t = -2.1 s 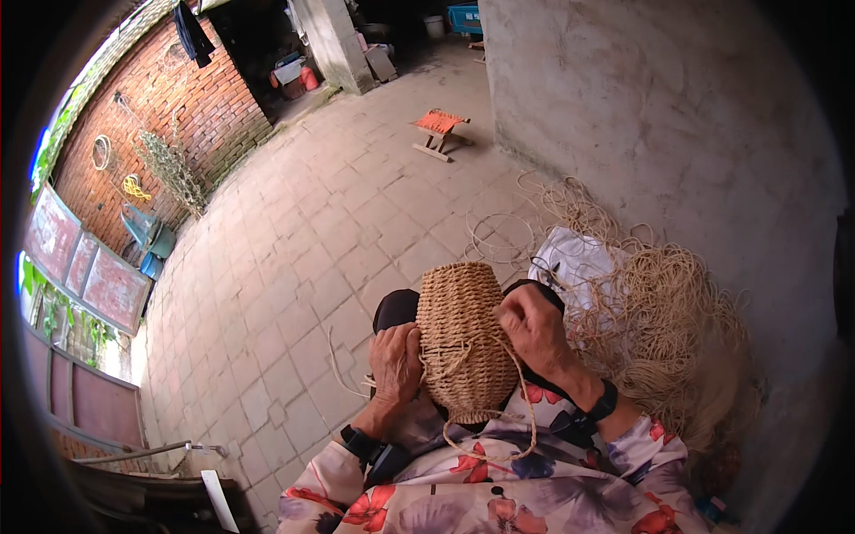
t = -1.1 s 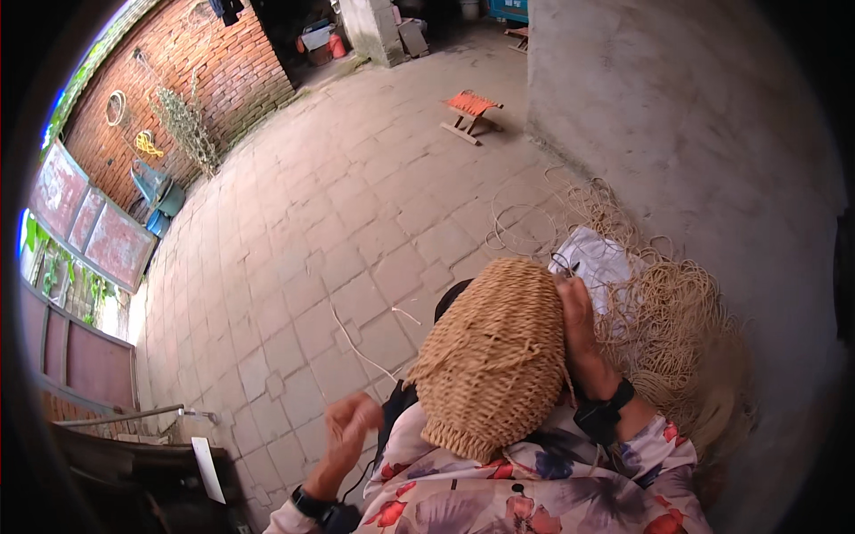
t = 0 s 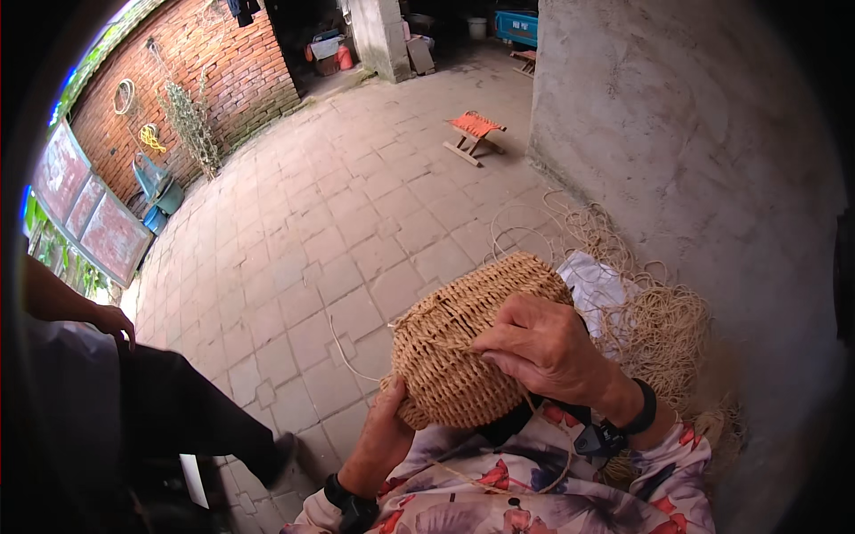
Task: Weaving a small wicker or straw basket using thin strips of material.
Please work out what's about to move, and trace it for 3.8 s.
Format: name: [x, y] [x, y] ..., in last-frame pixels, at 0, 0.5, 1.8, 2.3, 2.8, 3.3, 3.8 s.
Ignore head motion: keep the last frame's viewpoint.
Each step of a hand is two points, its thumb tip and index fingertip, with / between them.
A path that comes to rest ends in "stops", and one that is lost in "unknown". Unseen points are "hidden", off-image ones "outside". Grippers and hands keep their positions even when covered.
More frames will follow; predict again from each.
small woven straw basket: [474, 342] [472, 364] [580, 393] [613, 378] [619, 356] [624, 336] [617, 335]
left hand: [391, 376]/[420, 362] [407, 394]/[431, 378] unknown
right hand: [491, 358]/[487, 347] [514, 381]/[512, 368] outside unknown

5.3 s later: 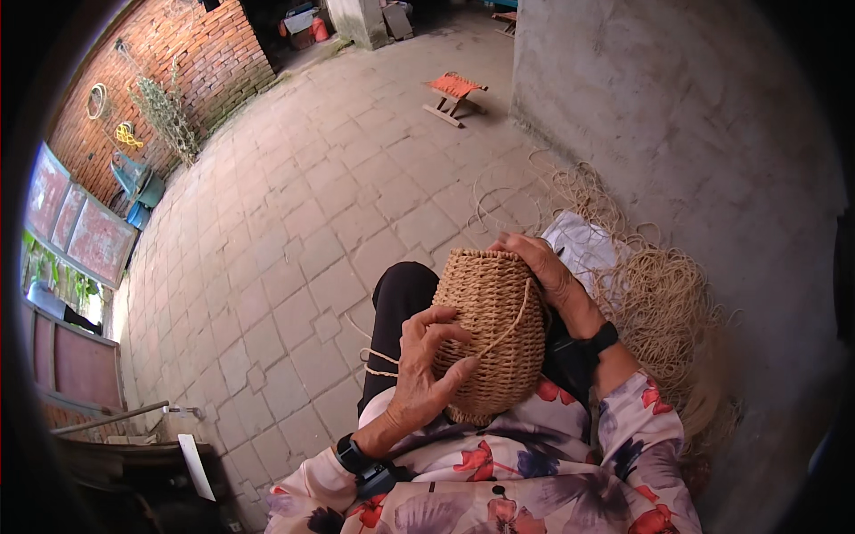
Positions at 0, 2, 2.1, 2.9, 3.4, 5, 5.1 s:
left hand: [472, 364]/[463, 340] [427, 293]/[429, 281] [435, 289]/[436, 276] [452, 251]/[457, 256] [449, 261]/[457, 253] [488, 377]/[493, 346] [487, 377]/[492, 346]
right hand: [507, 237]/[494, 251] [507, 254]/[517, 233] [500, 255]/[510, 237] [560, 309]/[563, 303] [518, 365]/[523, 354] [528, 371]/[532, 363] [527, 372]/[532, 364]

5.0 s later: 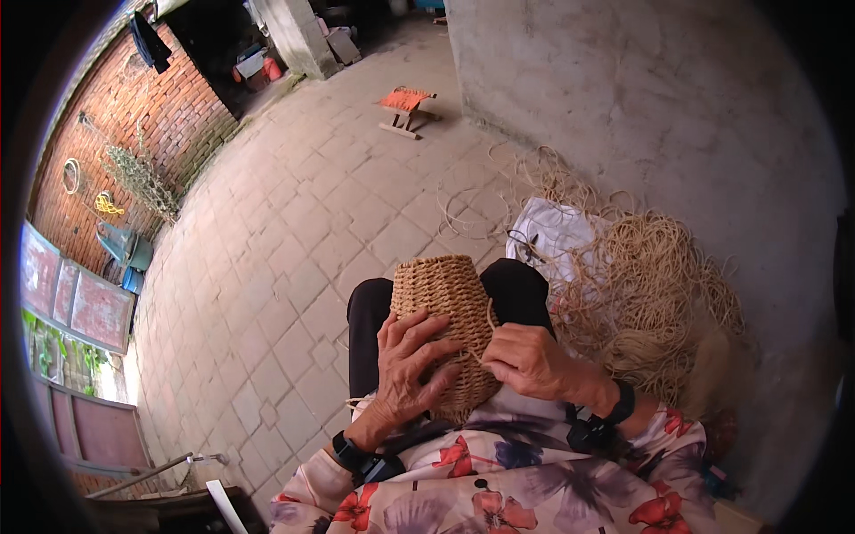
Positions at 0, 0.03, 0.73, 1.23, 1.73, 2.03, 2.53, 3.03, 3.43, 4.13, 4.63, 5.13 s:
small woven straw basket: [446, 334] [447, 334] [443, 333] [444, 332] [447, 332] [437, 339] [437, 339] [439, 339] [434, 340] [421, 345] [426, 343] [429, 342]
left hand: [457, 375]/[455, 344] [456, 374]/[454, 345] [433, 370]/[430, 361] [426, 370]/[425, 364] [416, 374]/[410, 368] [408, 411]/[403, 403] [455, 348]/[457, 352] [426, 369]/[426, 359] [431, 371]/[430, 359] [432, 371]/[429, 361] [435, 371]/[433, 364] [428, 366]/[431, 357]
right hand: [493, 362]/[494, 354] [492, 364]/[494, 355] [482, 345]/[490, 336] [524, 302]/[529, 294] [490, 322]/[494, 314] [435, 387]/[397, 300] [466, 381]/[425, 320] [482, 362]/[476, 352] [465, 358]/[461, 347] [466, 363]/[470, 359] [460, 364]/[461, 361] [461, 364]/[447, 360]

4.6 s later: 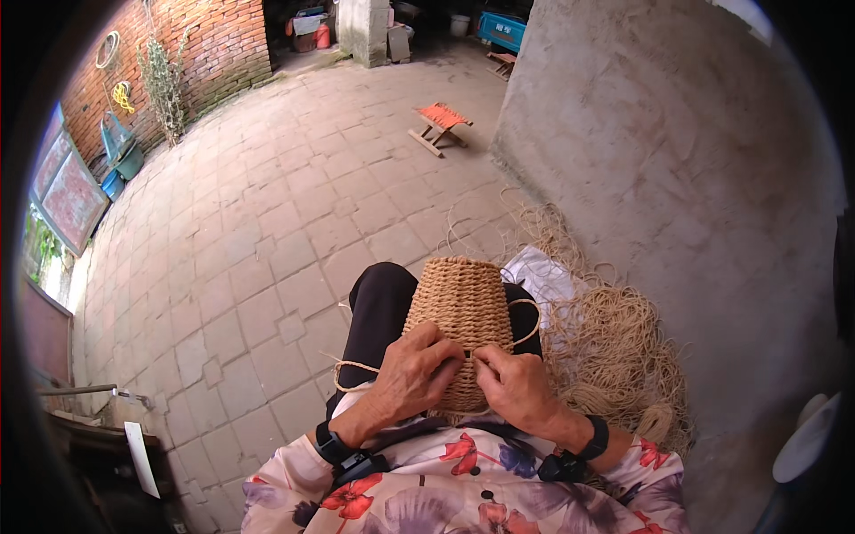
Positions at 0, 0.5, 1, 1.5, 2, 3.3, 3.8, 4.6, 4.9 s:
small woven straw basket: [458, 335] [459, 335] [464, 337] [454, 340] [456, 342] [462, 336] [461, 336] [476, 329] [469, 331]
left hand: [455, 364]/[457, 357] [447, 359]/[453, 351] [453, 356]/[454, 348] [413, 339]/[415, 322] [296, 320]/[294, 321] [434, 294]/[431, 271] [418, 336]/[412, 317] [504, 318]/[508, 325] [484, 326]/[490, 319]
right hand: [479, 363]/[480, 361] [481, 363]/[463, 358] [474, 253]/[481, 244] [447, 265]/[457, 266] [451, 266]/[459, 267] [499, 293]/[505, 271] [501, 313]/[504, 291] [497, 337]/[495, 326] [495, 377]/[486, 368]

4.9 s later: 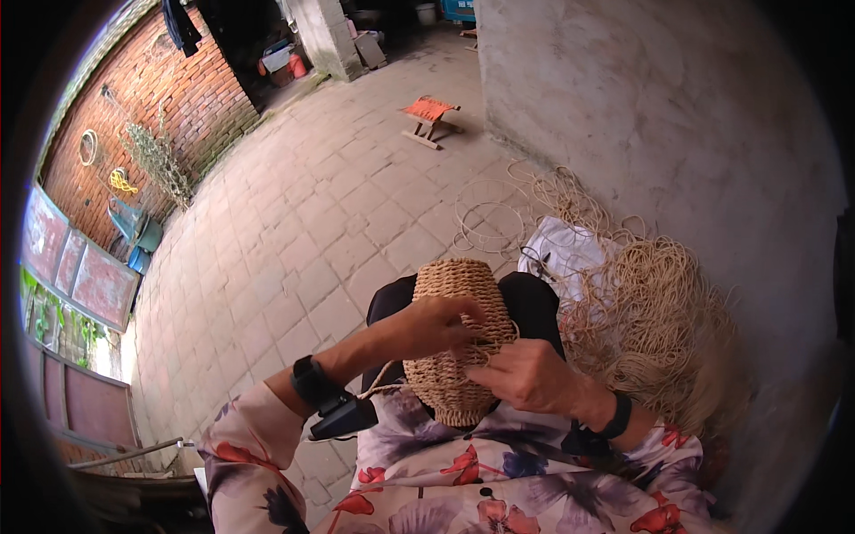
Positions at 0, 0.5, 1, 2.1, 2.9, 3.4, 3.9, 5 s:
small woven straw basket: [457, 340] [461, 340] [458, 340] [463, 341] [462, 340] [462, 339] [461, 338] [463, 306]
left hand: [474, 332]/[483, 321] [466, 330]/[455, 331] [466, 332]/[461, 333] [464, 343]/[460, 334] [447, 350]/[468, 334] [459, 343]/[461, 334] [449, 353]/[436, 349] [441, 342]/[428, 345]
right hand: [495, 382]/[481, 376] [477, 363]/[496, 361] [476, 364]/[489, 359] [484, 331]/[492, 328] [477, 326]/[482, 325] [481, 323]/[486, 323] [578, 313]/[575, 319] [526, 313]/[524, 316]

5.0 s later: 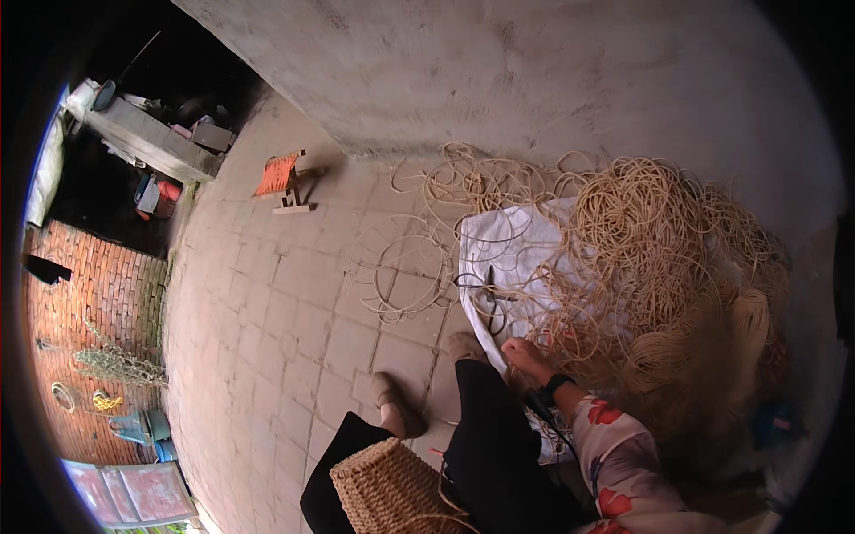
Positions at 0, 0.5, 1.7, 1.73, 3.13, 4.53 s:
small woven straw basket: [394, 497] [398, 469] outside outside outside outside
black metal scissors: [488, 295] [486, 299] outside outside outside outside
right hand: [502, 347]/[503, 349] [504, 341]/[504, 339] outside outside outside outside

